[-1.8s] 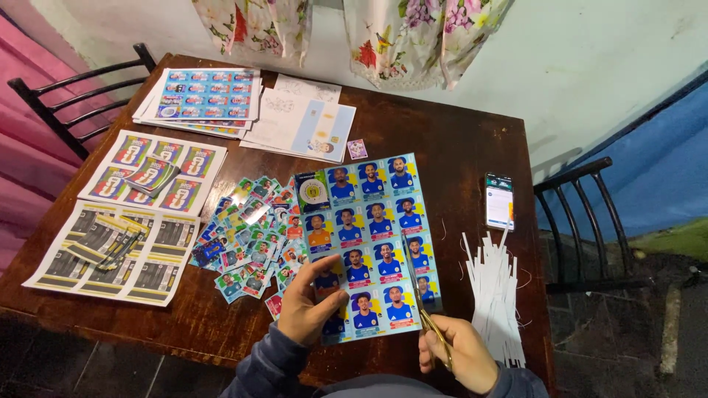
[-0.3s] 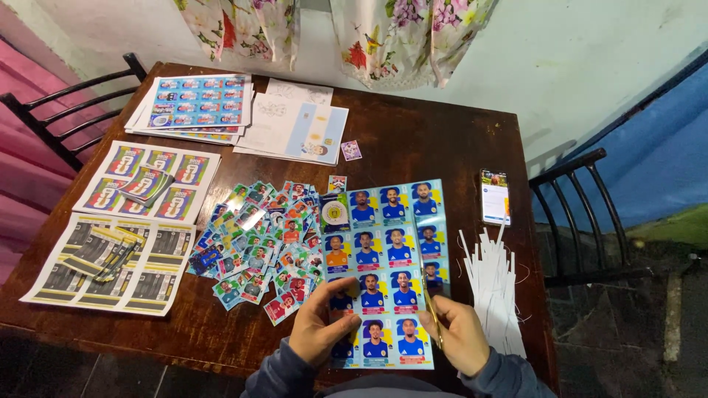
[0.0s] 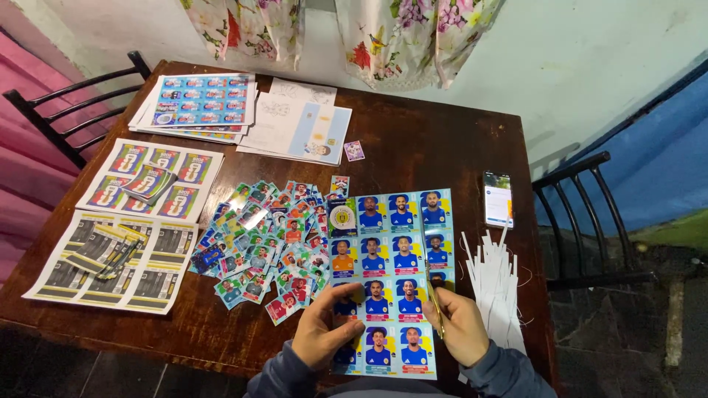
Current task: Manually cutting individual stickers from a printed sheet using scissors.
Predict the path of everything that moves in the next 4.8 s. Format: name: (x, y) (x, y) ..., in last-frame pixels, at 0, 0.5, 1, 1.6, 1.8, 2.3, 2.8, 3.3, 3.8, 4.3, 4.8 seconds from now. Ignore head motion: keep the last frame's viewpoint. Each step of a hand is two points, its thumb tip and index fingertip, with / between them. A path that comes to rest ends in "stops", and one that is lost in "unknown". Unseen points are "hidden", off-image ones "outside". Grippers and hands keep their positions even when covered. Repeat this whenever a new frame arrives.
gold-handled scissors: (434, 301) (432, 299) (430, 299) (430, 286) (423, 264) (409, 315) stops
blue football sticker sheet: (389, 282) (388, 281) (387, 281) (381, 286) (367, 276) (308, 208) (334, 209) stops
left hand: (361, 324)/(359, 287) (362, 324)/(359, 287) (359, 325)/(357, 287) (362, 328)/(360, 290) (351, 317)/(348, 282) (315, 250)/(296, 218) (336, 258)/(319, 220) stops
right hand: (423, 302)/(413, 301) (420, 306)/(417, 309) (419, 306)/(421, 313) (420, 296)/(414, 297) (420, 291)/(421, 302) (419, 353)/(430, 360) (410, 337)/(411, 352) stops

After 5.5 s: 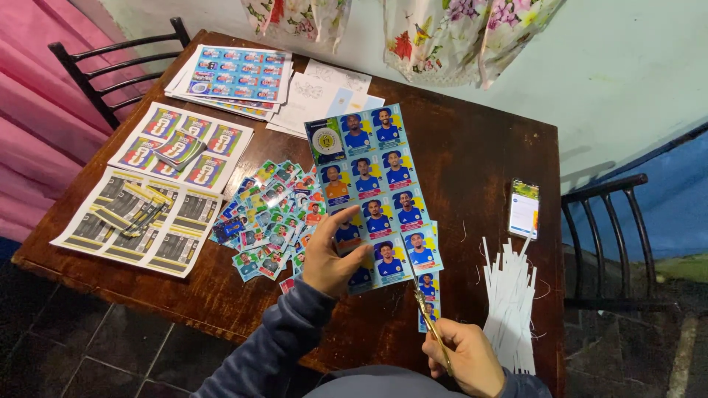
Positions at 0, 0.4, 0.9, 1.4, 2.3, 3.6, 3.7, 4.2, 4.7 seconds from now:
gold-handled scissors: (423, 307) (425, 316) (426, 314) (426, 318) (422, 321) (431, 320) (431, 321) (433, 307) (437, 294)
blue football sticker sheet: (372, 197) (373, 203) (383, 231) (386, 231) (379, 249) (404, 270) (404, 270) (397, 280) (405, 285)
left hand: (369, 248)/(358, 208) (368, 253)/(358, 216) (380, 281)/(370, 239) (383, 282)/(372, 241) (363, 268)/(360, 234) (388, 290)/(386, 253) (387, 289)/(385, 251) (383, 281)/(381, 244) (392, 286)/(393, 250)
right hand: (424, 342)/(430, 351) (431, 338)/(432, 354) (423, 330)/(420, 341) (422, 333)/(423, 344) (420, 339)/(422, 353) (422, 333)/(417, 336) (421, 333)/(417, 337) (426, 316)/(409, 318) (429, 295)/(412, 299)

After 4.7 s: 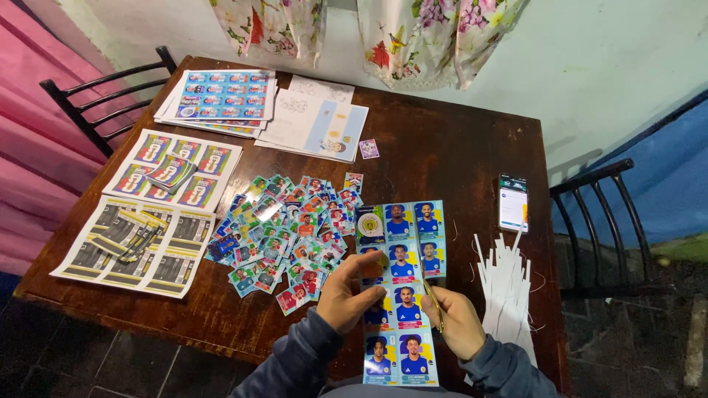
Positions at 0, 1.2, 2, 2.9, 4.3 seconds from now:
gold-handled scissors: (429, 294) (432, 297) (428, 275) (533, 189) (508, 246)
blue football sticker sheet: (395, 287) (396, 292) (395, 279) (325, 252) (316, 228)
left hand: (382, 290)/(381, 254) (386, 295)/(384, 259) (380, 315)/(379, 286) (320, 295)/(317, 277) (324, 276)/(315, 248)
right hand: (421, 295)/(406, 301) (422, 303)/(411, 302) (418, 279)/(416, 286) (527, 205)/(536, 205) (496, 266)/(498, 257)

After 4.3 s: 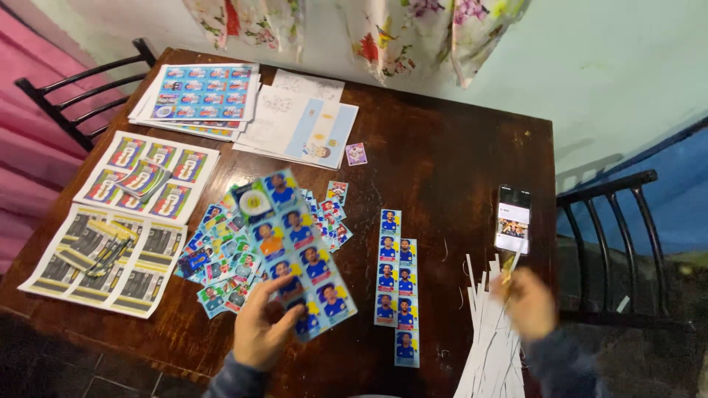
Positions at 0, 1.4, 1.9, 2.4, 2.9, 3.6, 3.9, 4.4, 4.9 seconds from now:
gold-handled scissors: (510, 269) (388, 371) (390, 373) (394, 362) (395, 359) (388, 379) (390, 379) (397, 376) (401, 378)
blue football sticker sheet: (293, 253) (335, 246) (336, 244) (338, 247) (335, 249) (333, 261) (347, 282) (358, 290) (360, 291)
left hand: (301, 308)/(292, 276) (335, 326)/(323, 278) (337, 329)/(325, 278) (338, 328)/(327, 278) (337, 329)/(326, 279) (333, 341)/(320, 283) (346, 360)/(337, 300) (356, 372)/(348, 310) (359, 373)/(349, 310)
right hand: (496, 291)/(499, 280) outside outside outside outside outside outside outside outside

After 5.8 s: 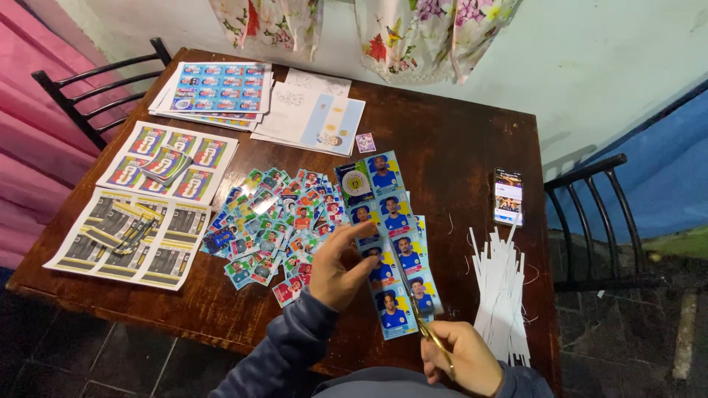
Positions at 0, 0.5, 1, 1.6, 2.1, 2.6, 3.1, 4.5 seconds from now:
gold-handled scissors: (420, 321) (428, 314) (430, 317) (429, 319) (433, 314) (432, 308) (440, 297) (440, 303)
blue football sticker sheet: (387, 243) (402, 267) (405, 268) (405, 269) (398, 272) (398, 274) (418, 294) (419, 295)
left hand: (373, 260)/(368, 225) (399, 285)/(395, 250) (400, 286)/(396, 250) (401, 287)/(397, 251) (385, 253)/(381, 219) (385, 254)/(380, 218) (412, 276)/(409, 239) (413, 279)/(411, 240)
right hand: (422, 342)/(425, 355) (421, 329)/(410, 328) (420, 333)/(414, 334) (419, 336)/(416, 337) (444, 327)/(429, 338) (443, 322)/(441, 344) (434, 306)/(424, 316) (430, 312)/(421, 315)

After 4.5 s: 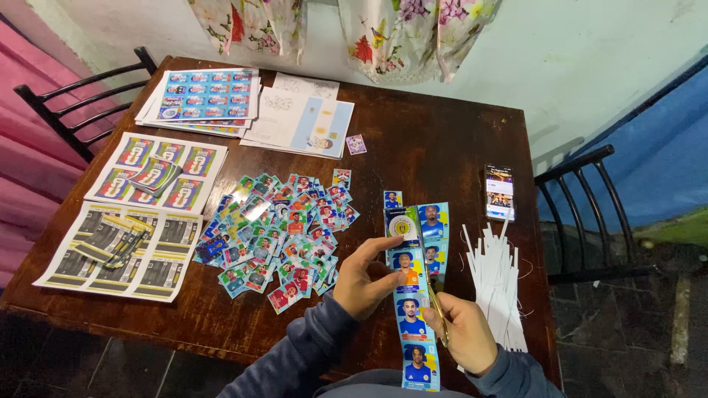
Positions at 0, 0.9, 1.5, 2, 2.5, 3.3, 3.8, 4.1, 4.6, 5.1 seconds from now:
gold-handled scissors: (434, 300) (423, 289) (409, 231) hidden hidden (319, 287) (318, 288) (318, 286) (321, 289) (323, 291)
blue football sticker sheet: (410, 293) (403, 287) (345, 321) (287, 266) (254, 282) stops
left hand: (404, 277)/(401, 239) (395, 268)/(392, 238) (359, 296)/(367, 269) (307, 291)/(310, 283) (270, 289)/(258, 270) (266, 277)/(278, 263) stops
right hand: (424, 309)/(415, 312) (408, 296)/(407, 302) (392, 256)/(395, 251) unknown

